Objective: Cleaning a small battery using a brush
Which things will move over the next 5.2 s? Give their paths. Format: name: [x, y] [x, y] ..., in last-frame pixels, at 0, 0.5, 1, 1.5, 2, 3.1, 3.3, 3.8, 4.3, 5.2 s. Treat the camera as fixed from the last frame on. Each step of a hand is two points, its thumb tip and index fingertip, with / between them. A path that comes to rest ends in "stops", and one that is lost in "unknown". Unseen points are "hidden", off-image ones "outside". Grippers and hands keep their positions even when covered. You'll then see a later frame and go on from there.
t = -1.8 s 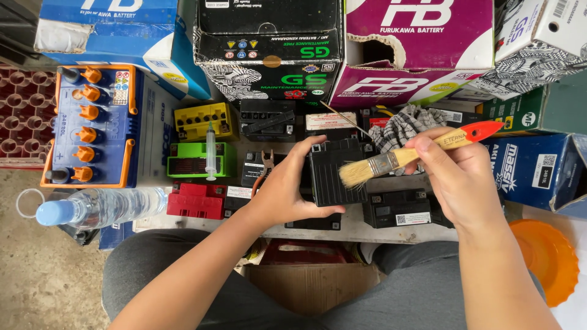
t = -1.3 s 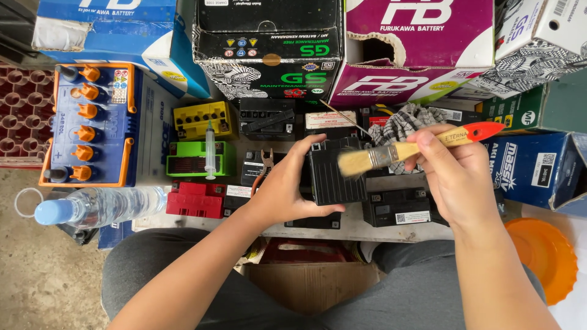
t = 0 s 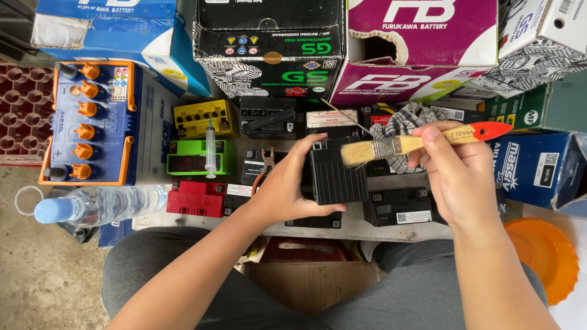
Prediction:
wooden paintbrush with red tip: [417, 143] [416, 149] [404, 153] [402, 163] [412, 149] [415, 144] [410, 153] [416, 146] [415, 148] [412, 150]
right hand: [428, 131]/[416, 134] [426, 136]/[415, 141] [410, 144]/[401, 143] [407, 151]/[398, 153] [421, 142]/[409, 140] [423, 138]/[411, 136] [417, 146]/[407, 146] [423, 139]/[412, 137] [420, 140]/[409, 139] [416, 142]/[407, 140]

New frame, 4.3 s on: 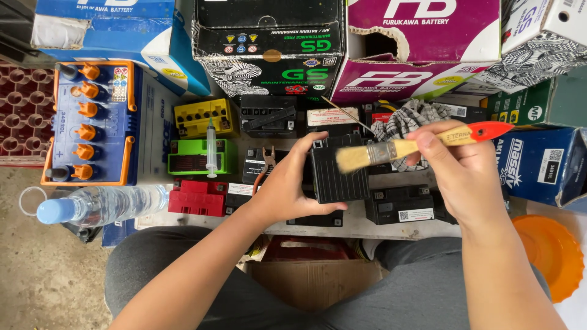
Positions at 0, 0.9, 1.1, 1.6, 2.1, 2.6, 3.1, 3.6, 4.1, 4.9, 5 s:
wooden paintbrush with red tip: [416, 146] [414, 148] [413, 148] [396, 155] [414, 149] [420, 146] [424, 150] [433, 146] [432, 140] [427, 155] [427, 155]
right hand: [422, 137]/[411, 137] [418, 139]/[409, 138] [419, 141]/[411, 138] [400, 149]/[394, 146] [419, 138]/[410, 139] [427, 136]/[420, 134] [428, 138]/[421, 139] [439, 134]/[433, 135] [440, 129]/[431, 130] [432, 142]/[425, 144] [432, 142]/[426, 144]

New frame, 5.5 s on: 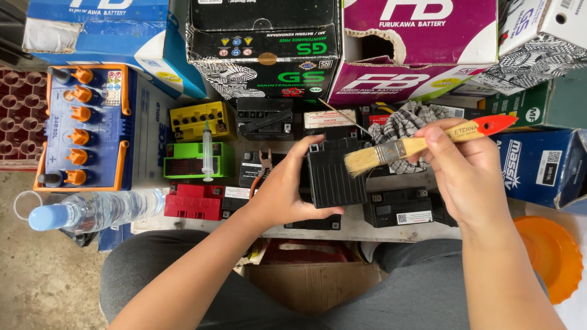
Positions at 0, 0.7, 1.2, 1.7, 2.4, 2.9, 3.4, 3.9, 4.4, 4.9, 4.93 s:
wooden paintbrush with red tip: [424, 144] [423, 145] [420, 148] [419, 157] [422, 152] [420, 159] [421, 157] [420, 159] [419, 158] [425, 141] [424, 142]
right hand: [431, 133]/[421, 135] [430, 134]/[423, 135] [427, 134]/[416, 136] [422, 144]/[415, 147] [428, 140]/[419, 140] [423, 145]/[414, 150] [425, 145]/[416, 146] [423, 146]/[414, 149] [424, 147]/[414, 151] [432, 132]/[420, 131] [431, 132]/[419, 132]

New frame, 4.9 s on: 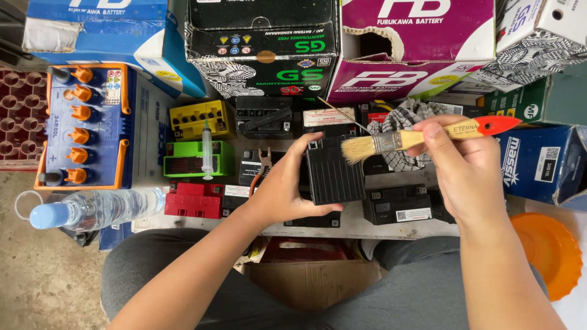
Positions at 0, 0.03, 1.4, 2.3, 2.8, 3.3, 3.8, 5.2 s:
wooden paintbrush with red tip: [423, 138] [422, 139] [410, 149] [424, 144] [424, 140] [419, 150] [415, 155] [443, 145]
right hand: [430, 129]/[418, 128] [429, 129]/[418, 129] [415, 143]/[403, 140] [430, 133]/[419, 133] [427, 130]/[417, 130] [424, 136]/[415, 140] [418, 141]/[409, 146] [447, 130]/[437, 137]

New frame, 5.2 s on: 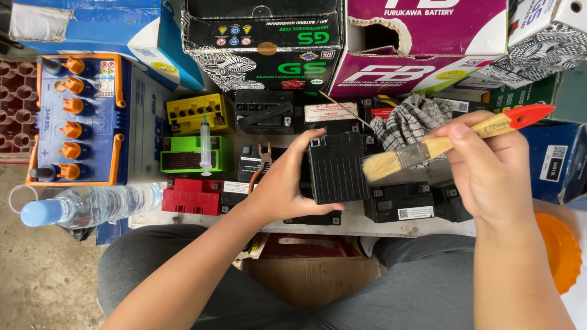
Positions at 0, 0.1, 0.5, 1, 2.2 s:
wooden paintbrush with red tip: [450, 143] [438, 148] [433, 152] [413, 157] [404, 159]
right hand: [454, 127]/[444, 135] [440, 135]/[431, 137] [432, 139]/[422, 146] [412, 145]/[403, 147] [403, 150]/[394, 150]

